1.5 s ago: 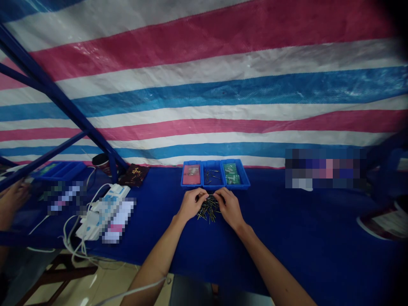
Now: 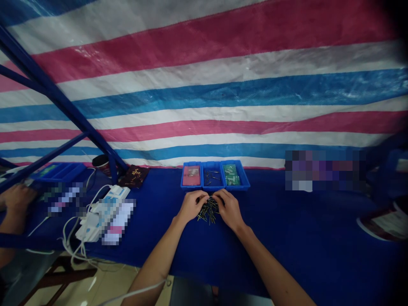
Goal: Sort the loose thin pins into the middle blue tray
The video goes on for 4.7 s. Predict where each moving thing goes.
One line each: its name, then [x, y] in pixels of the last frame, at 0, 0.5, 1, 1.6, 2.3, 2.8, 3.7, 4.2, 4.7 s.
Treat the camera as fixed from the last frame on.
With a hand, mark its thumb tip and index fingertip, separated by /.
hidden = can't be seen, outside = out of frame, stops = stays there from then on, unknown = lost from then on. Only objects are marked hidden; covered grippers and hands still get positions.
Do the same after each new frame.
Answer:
thin metal pin: [211, 196] [211, 196] [212, 195] [220, 183] hidden hidden hidden hidden hidden
thin metal pin: hidden hidden hidden hidden hidden [219, 199] [211, 199] stops
right hand: [216, 195]/[212, 199] [216, 194]/[217, 203] [218, 194]/[215, 196] [224, 190]/[223, 184] [222, 201]/[220, 200] [222, 198]/[221, 200] [214, 200]/[211, 200] [214, 199]/[213, 203] [215, 199]/[211, 199]

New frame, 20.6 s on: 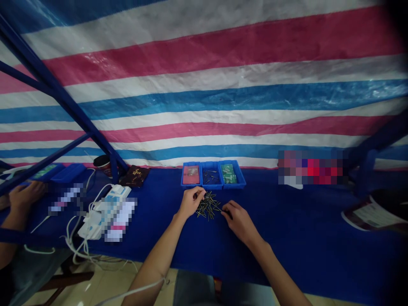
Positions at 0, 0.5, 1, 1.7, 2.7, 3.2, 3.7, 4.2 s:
thin metal pin: hidden [219, 208] [219, 206] [208, 194] stops
right hand: [224, 211]/[223, 214] [224, 209]/[223, 211] [223, 208]/[222, 211] [210, 195]/[209, 195] [212, 195]/[208, 196] [212, 195]/[209, 195] stops

